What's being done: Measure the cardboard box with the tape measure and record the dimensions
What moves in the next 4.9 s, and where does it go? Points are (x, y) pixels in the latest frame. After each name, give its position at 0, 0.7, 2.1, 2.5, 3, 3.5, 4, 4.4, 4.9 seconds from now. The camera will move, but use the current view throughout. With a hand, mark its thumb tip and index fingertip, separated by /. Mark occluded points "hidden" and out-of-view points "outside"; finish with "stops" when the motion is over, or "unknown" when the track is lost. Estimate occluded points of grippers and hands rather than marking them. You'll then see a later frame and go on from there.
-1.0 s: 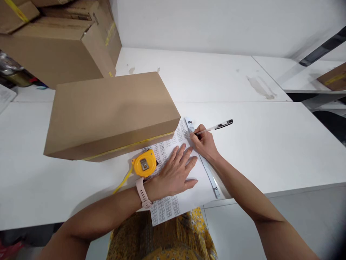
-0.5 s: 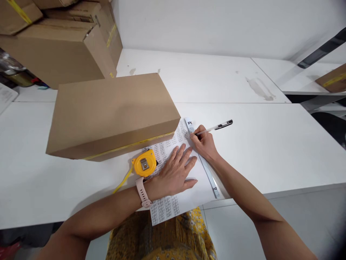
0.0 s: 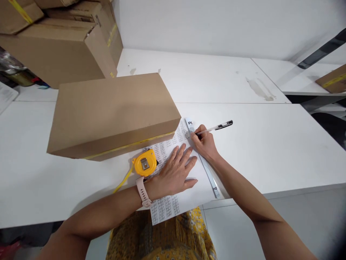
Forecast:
yellow tape measure: (145, 164) (145, 164) (156, 180) (90, 173) outside (43, 106) (42, 105) (107, 190) (151, 156)
black and clear pen: (213, 129) (216, 128) (205, 151) stops
right hand: (192, 134)/(196, 136) (192, 134)/(197, 137) (171, 182)/(160, 175) (203, 135)/(203, 137) (173, 86)/(179, 90) (158, 87)/(154, 97) (158, 88)/(159, 97) (158, 68)/(164, 77) (128, 74)/(125, 76)

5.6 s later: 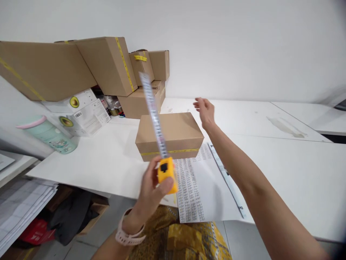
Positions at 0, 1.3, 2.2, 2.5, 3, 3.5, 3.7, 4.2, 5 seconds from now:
yellow tape measure: (167, 175) (188, 192) (196, 196) (189, 202) (200, 222) (192, 197) (176, 178) (162, 165) (178, 154)
cardboard box with yellow tape: (169, 136) (178, 126) (177, 127) (174, 136) (187, 122) stops
left hand: (172, 172)/(166, 159) (193, 189)/(190, 178) (204, 201)/(196, 182) (198, 216)/(189, 187) (202, 247)/(198, 203) (195, 211)/(183, 173) (181, 187)/(176, 165) (165, 173)/(158, 151) (180, 158)/(182, 148)
right hand: (198, 98)/(193, 103) (202, 107)/(192, 103) (201, 109)/(190, 104) (203, 123)/(193, 116) (254, 129)/(240, 123) (214, 169)/(208, 166) (211, 163)/(212, 156) (208, 167)/(205, 157) (214, 164)/(209, 157)

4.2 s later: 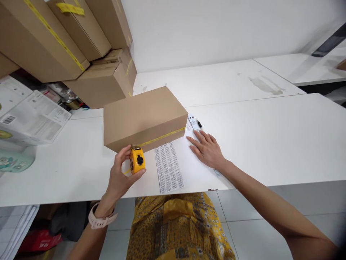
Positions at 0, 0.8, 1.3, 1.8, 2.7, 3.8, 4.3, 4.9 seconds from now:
yellow tape measure: (137, 160) (157, 142) (154, 142) stops
black and clear pen: (202, 130) (202, 130) (208, 129) (214, 129) (215, 133) (195, 129) stops
left hand: (144, 167)/(130, 146) (159, 145)/(160, 134) (193, 171)/(191, 146) unknown
right hand: (191, 146)/(187, 137) (196, 143)/(190, 136) (214, 135)/(209, 127) (215, 133)/(214, 126) (215, 125)/(203, 129) (177, 133)/(183, 136) stops

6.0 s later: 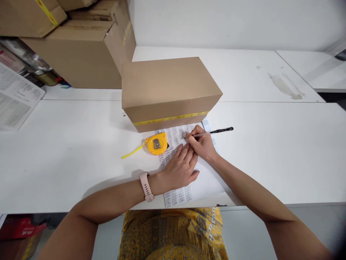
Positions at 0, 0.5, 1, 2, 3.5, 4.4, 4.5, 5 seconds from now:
yellow tape measure: (157, 144) (157, 144) (157, 144) (157, 144) (157, 144) (159, 143) (160, 145) (187, 162)
black and clear pen: (209, 133) (211, 132) (210, 132) (210, 132) (222, 134) (205, 155) stops
left hand: (198, 171)/(196, 152) (198, 171)/(196, 153) (198, 171)/(196, 152) (198, 171)/(196, 152) (198, 171)/(196, 153) (163, 148)/(155, 133) (165, 152)/(156, 138) (190, 165)/(181, 151)
right hand: (187, 135)/(193, 139) (188, 135)/(195, 138) (187, 134)/(195, 138) (188, 135)/(195, 138) (196, 131)/(201, 135) (221, 131)/(215, 131) (215, 132)/(210, 132) (210, 147)/(200, 149)

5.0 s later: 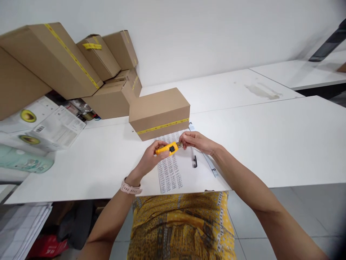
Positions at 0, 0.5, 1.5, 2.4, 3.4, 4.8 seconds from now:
yellow tape measure: (169, 149) (100, 113) (118, 111) (154, 144) (165, 129) (118, 119)
cardboard box with yellow tape: (159, 114) (159, 114) (159, 114) (159, 114) (159, 114) (156, 101)
left hand: (170, 150)/(167, 145) (100, 106)/(104, 108) (115, 102)/(119, 107) (148, 130)/(162, 136) (156, 114)/(163, 123) (120, 114)/(117, 109)
right hand: (181, 137)/(180, 142) (205, 85)/(209, 84) (176, 95)/(180, 98) (161, 81)/(162, 90) (153, 87)/(160, 94) (174, 73)/(175, 73)

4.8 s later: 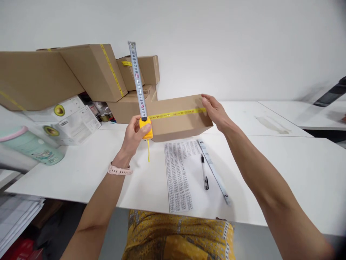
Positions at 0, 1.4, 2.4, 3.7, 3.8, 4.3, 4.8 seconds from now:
yellow tape measure: (146, 129) (202, 173) (204, 177) (148, 160) (147, 158) (170, 187) (182, 154)
cardboard box with yellow tape: (177, 118) (181, 125) (181, 124) (175, 135) (175, 135) (183, 134) (183, 134)
left hand: (152, 125)/(146, 120) (208, 167)/(201, 164) (209, 177)/(200, 167) (153, 157)/(147, 151) (152, 157)/(142, 148) (170, 201)/(180, 173) (189, 171)/(181, 135)
right hand: (202, 99)/(200, 97) (196, 104)/(189, 100) (194, 107)/(185, 101) (194, 136)/(198, 130) (197, 135)/(198, 131) (244, 121)/(229, 127) (215, 149)/(216, 155)

